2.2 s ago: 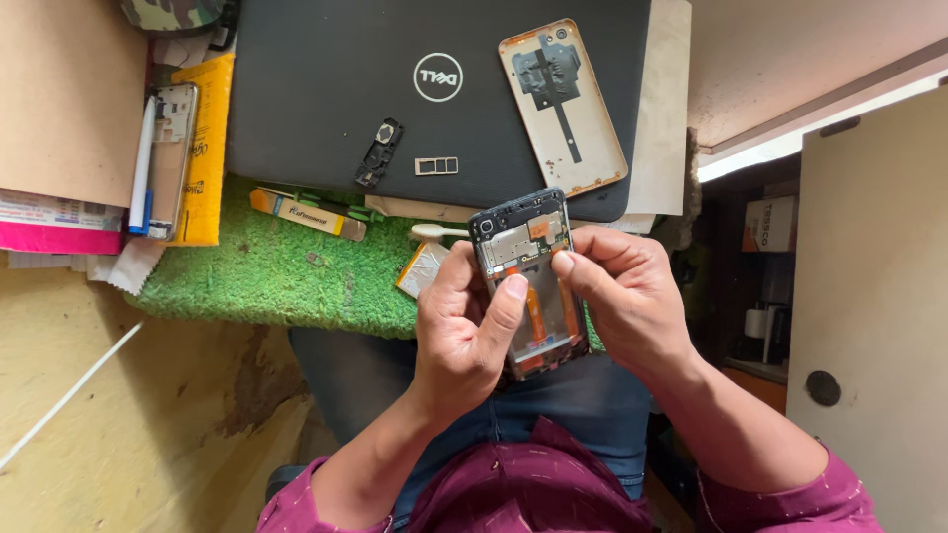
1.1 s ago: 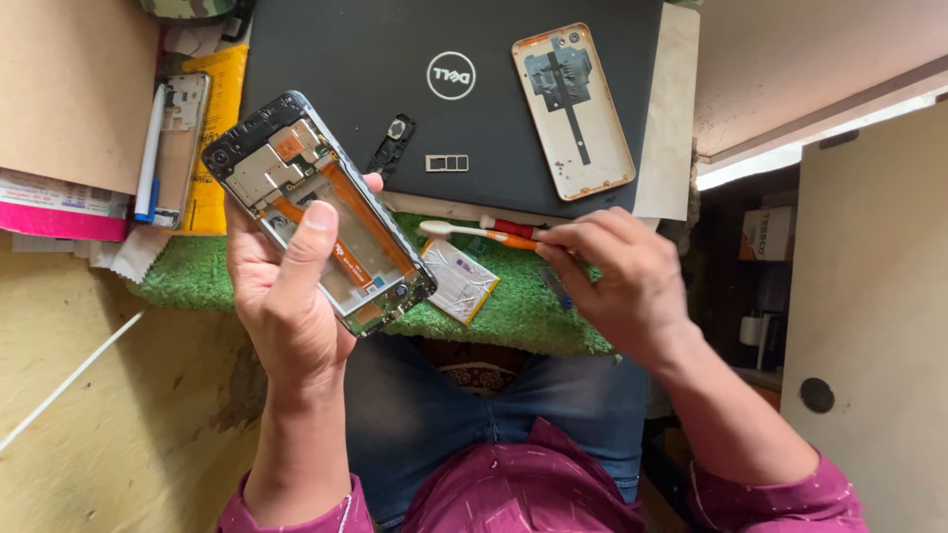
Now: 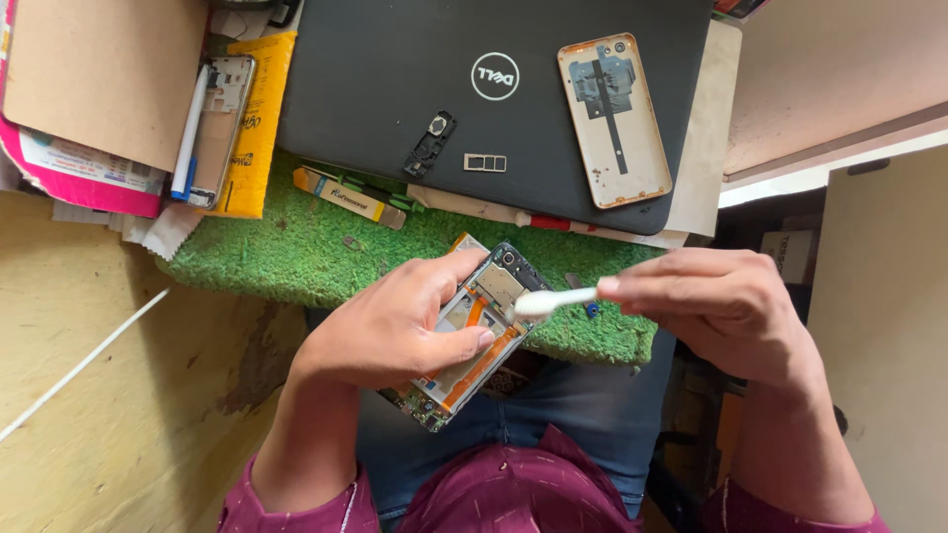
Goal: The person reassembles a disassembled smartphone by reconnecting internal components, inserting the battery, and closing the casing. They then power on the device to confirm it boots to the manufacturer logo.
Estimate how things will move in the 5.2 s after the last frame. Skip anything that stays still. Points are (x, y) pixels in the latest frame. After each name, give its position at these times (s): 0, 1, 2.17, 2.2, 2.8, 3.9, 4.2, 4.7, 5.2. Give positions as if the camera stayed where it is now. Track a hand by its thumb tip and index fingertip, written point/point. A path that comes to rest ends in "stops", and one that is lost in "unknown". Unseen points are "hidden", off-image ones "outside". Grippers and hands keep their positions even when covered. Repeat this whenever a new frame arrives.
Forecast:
opened smartphone chassis: (468, 336) (499, 349) (493, 333) (493, 333) (551, 279) (540, 272) (530, 281) stops
orange and white toothbrush: (610, 292) (627, 277) (624, 311) (628, 312) (683, 255) (666, 283) (654, 301) (649, 307) (658, 295)
left hand: (486, 341)/(499, 301) (513, 353)/(524, 319) (510, 337)/(525, 307) (511, 336)/(525, 307) (563, 280)/(553, 233) (556, 273)/(550, 238) (552, 271)/(547, 250) (552, 273)/(543, 250) (556, 272)/(550, 248)
right hand: (632, 308)/(609, 285) (646, 279)/(627, 272) (650, 315)/(623, 306) (653, 317)/(628, 310) (607, 280)/(603, 258) (586, 283)/(569, 260) (570, 299)/(557, 271) (566, 303)/(554, 273) (573, 300)/(560, 280)

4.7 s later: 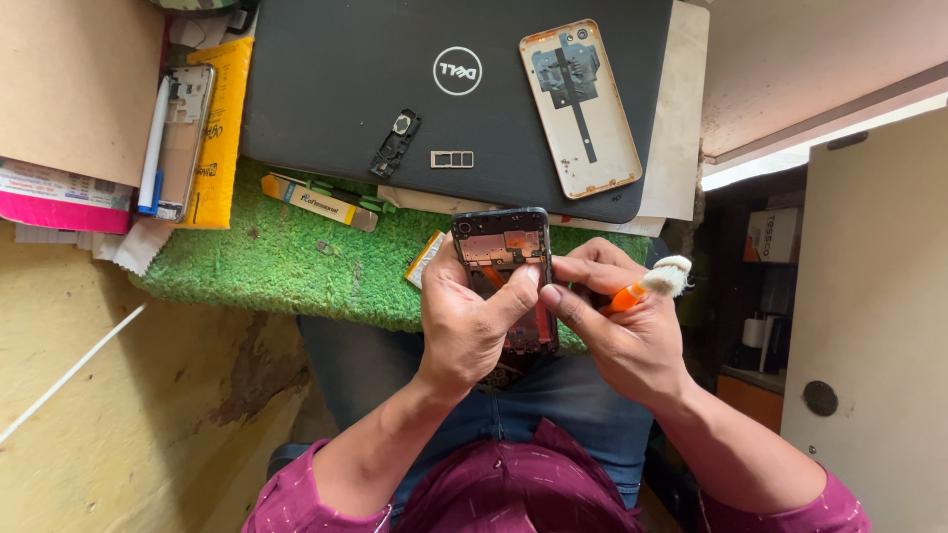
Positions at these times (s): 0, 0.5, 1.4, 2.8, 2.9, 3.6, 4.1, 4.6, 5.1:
opened smartphone chassis: (508, 278) (513, 278) (513, 283) (316, 189) (302, 185) (272, 165) (418, 166) (483, 184) (481, 186)
orange and white toothbrush: (630, 296) (637, 283) (635, 243) (503, 255) (493, 255) (465, 264) stops
black speaker module: (396, 144) (396, 144) (396, 144) (396, 144) (396, 144) (399, 146) (529, 253) (526, 266) (522, 266)
left hand: (533, 267)/(522, 245) (536, 266)/(529, 242) (532, 254)/(524, 213) (318, 186)/(284, 133) (306, 192)/(256, 119) (270, 185)/(245, 131) (427, 235)/(385, 129) (487, 276)/(451, 149) (491, 272)/(445, 150)
right hand: (548, 296)/(535, 266) (555, 293)/(542, 273) (641, 241)/(641, 162) (547, 263)/(520, 247) (544, 270)/(511, 246) (401, 192)/(379, 157) (578, 237)/(581, 211) (568, 255)/(573, 232) (561, 255)/(568, 234)

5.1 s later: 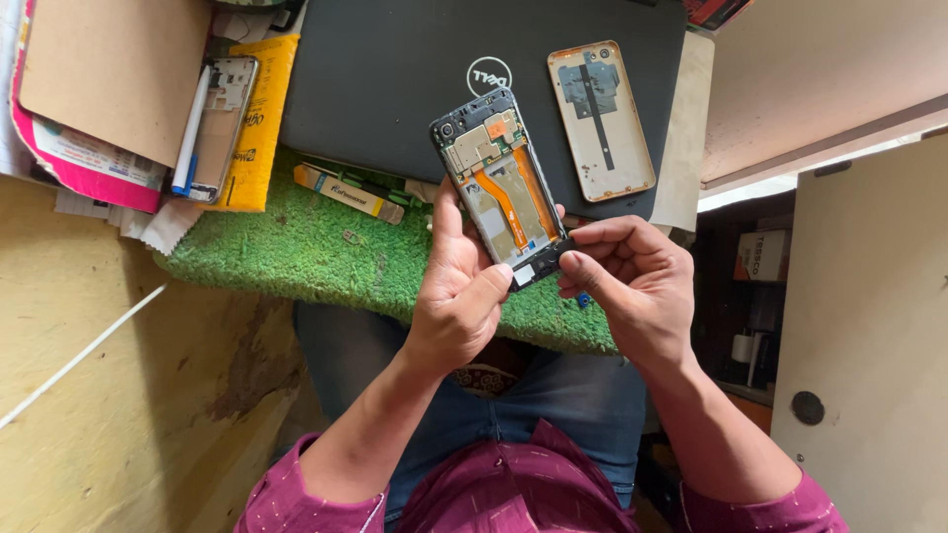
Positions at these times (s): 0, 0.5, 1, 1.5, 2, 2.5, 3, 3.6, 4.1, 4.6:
opened smartphone chassis: (499, 188) (496, 189) (502, 189) (503, 193) (529, 236) (547, 221) (565, 265) (559, 278) stops
black speaker module: (539, 264) (539, 266) (543, 270) (545, 273) (541, 306) (558, 303) (588, 302) (590, 322) (603, 317) (576, 321)
left hand: (507, 270)/(468, 152) (522, 277)/(459, 159) (522, 278)/(483, 166) (531, 268)/(499, 190) (534, 282)/(534, 214) (527, 291)/(527, 196) (572, 314)/(573, 282) (566, 328)/(562, 311) (577, 353)/(566, 314) (569, 337)/(547, 325)
right hand: (571, 258)/(577, 239) (565, 263)/(574, 241) (574, 262)/(571, 251) (572, 264)/(572, 255) (565, 305)/(562, 283) (582, 295)/(591, 281) (624, 287)/(625, 279) (618, 307)/(622, 297) (625, 300)/(633, 291) (601, 310)/(610, 301)

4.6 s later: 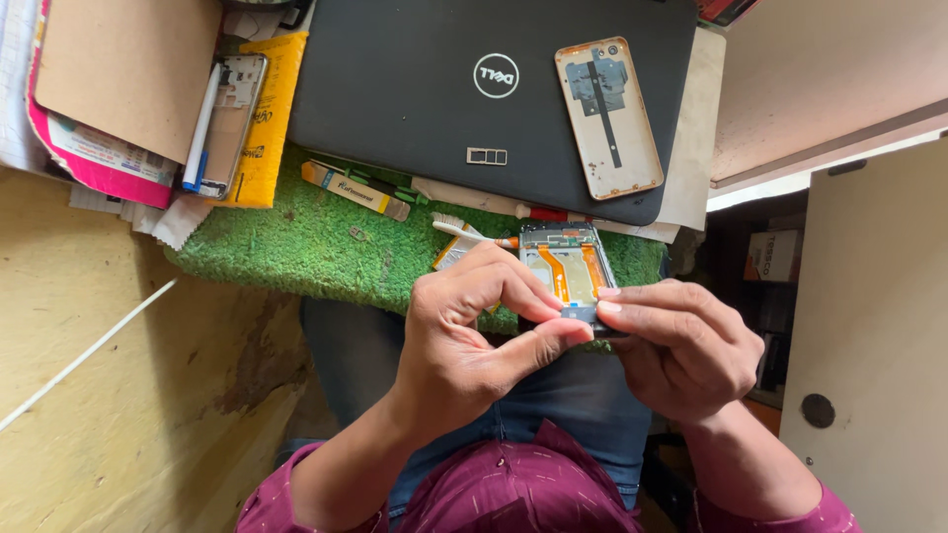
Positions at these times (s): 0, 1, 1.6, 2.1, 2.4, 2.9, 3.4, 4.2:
opened smartphone chassis: (569, 277) (511, 258) (450, 217) (449, 217) (449, 217) (452, 220) (437, 197) (547, 192)
orange and white toothbrush: (512, 243) (512, 243) (647, 237) (612, 260) (633, 251) (608, 273) (576, 239) hidden
black speaker module: (581, 318) (565, 281) (504, 229) (515, 230) (512, 230) (512, 231) (506, 230) (562, 280)
left hand: (573, 334)/(551, 322) (528, 295)/(540, 273) (489, 245)/(490, 227) (486, 246)/(494, 228) (479, 247)/(498, 228) (483, 250)/(495, 231) (474, 253)/(485, 237) (507, 251)/(523, 237)
right hand: (606, 308)/(615, 299) (591, 253)/(594, 230) (660, 254)/(638, 221) (639, 260)/(612, 230) (646, 257)/(628, 228) (629, 271)/(615, 245) (599, 254)/(580, 225) (590, 271)/(577, 230)

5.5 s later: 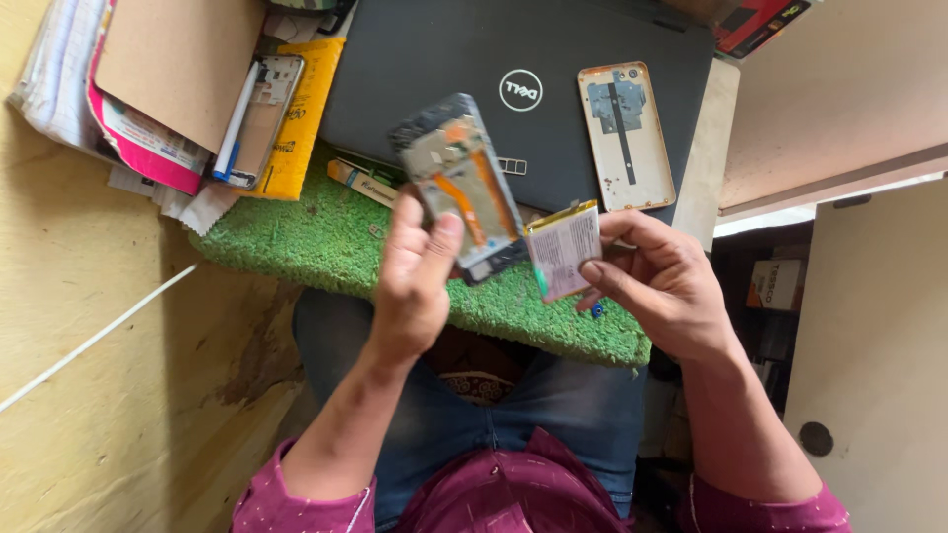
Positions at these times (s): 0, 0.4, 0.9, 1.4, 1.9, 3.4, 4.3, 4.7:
opened smartphone chassis: (461, 187) (535, 221) (537, 224) (544, 239) (546, 245) (556, 253) (604, 275) (614, 282)
black speaker module: (496, 262) (549, 294) (553, 297) (556, 313) (560, 317) (555, 323) hidden hidden
silver phone battery: (564, 250) (555, 245) (555, 245) (559, 258) (566, 262) (576, 270) (617, 281) (624, 290)
left hand: (453, 216)/(459, 178) (524, 258)/(530, 217) (536, 262)/(539, 224) (540, 278)/(539, 236) (542, 283)/(544, 239) (543, 286)/(551, 242) (565, 327)/(573, 266) (570, 336)/(584, 274)
right hand: (591, 267)/(580, 246) (576, 259)/(580, 234) (569, 264)/(579, 233) (575, 281)/(572, 247) (585, 287)/(571, 251) (596, 283)/(587, 242) (622, 283)/(621, 252) (628, 289)/(626, 271)

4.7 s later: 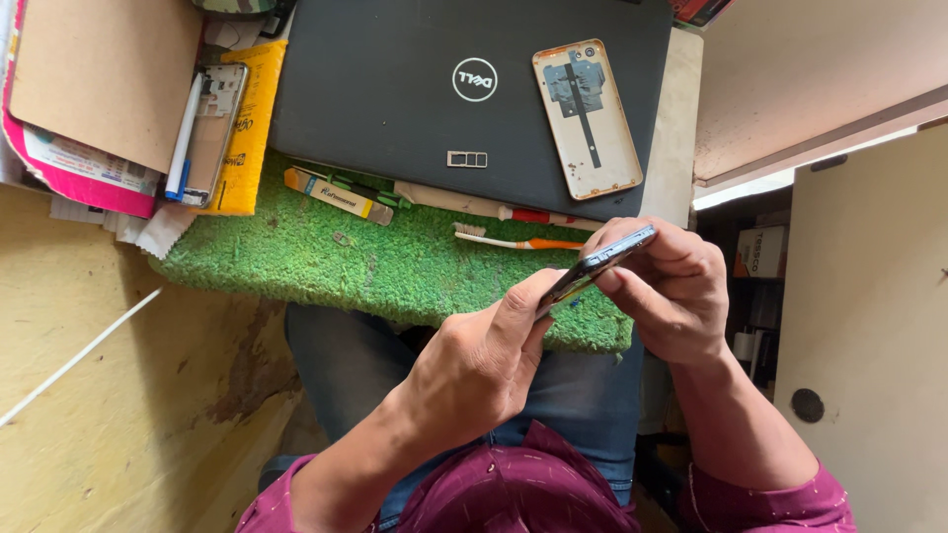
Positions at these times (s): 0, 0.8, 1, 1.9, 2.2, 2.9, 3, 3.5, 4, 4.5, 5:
opened smartphone chassis: (590, 269) (535, 358) (540, 368) (547, 376) (547, 366) (538, 308) (533, 263) (563, 266) (570, 268) (559, 262) (572, 261)
black speaker module: hidden (442, 401) (441, 404) (448, 414) (454, 418) (476, 385) (498, 347) hidden hidden hidden (550, 337)
silver phone battery: (572, 290) (512, 360) (517, 370) (525, 378) (525, 373) (526, 323) (520, 282) (549, 291) (555, 292) (548, 287) (561, 285)
left hand: (550, 329)/(556, 266) (511, 337)/(561, 297) (517, 347)/(568, 316) (526, 354)/(576, 330) (524, 351)/(575, 309) (515, 301)/(548, 242) (506, 276)/(513, 204) (532, 292)/(527, 220) (543, 297)/(535, 227) (533, 282)/(527, 213) (548, 285)/(547, 244)
right hand: (606, 275)/(602, 257) (584, 357)/(583, 324) (585, 373)/(589, 339) (592, 402)/(588, 366) (597, 377)/(592, 346) (589, 302)/(610, 268) (596, 279)/(622, 177) (602, 258)/(590, 227) (598, 264)/(593, 232) (599, 251)/(587, 220) (606, 253)/(593, 232)

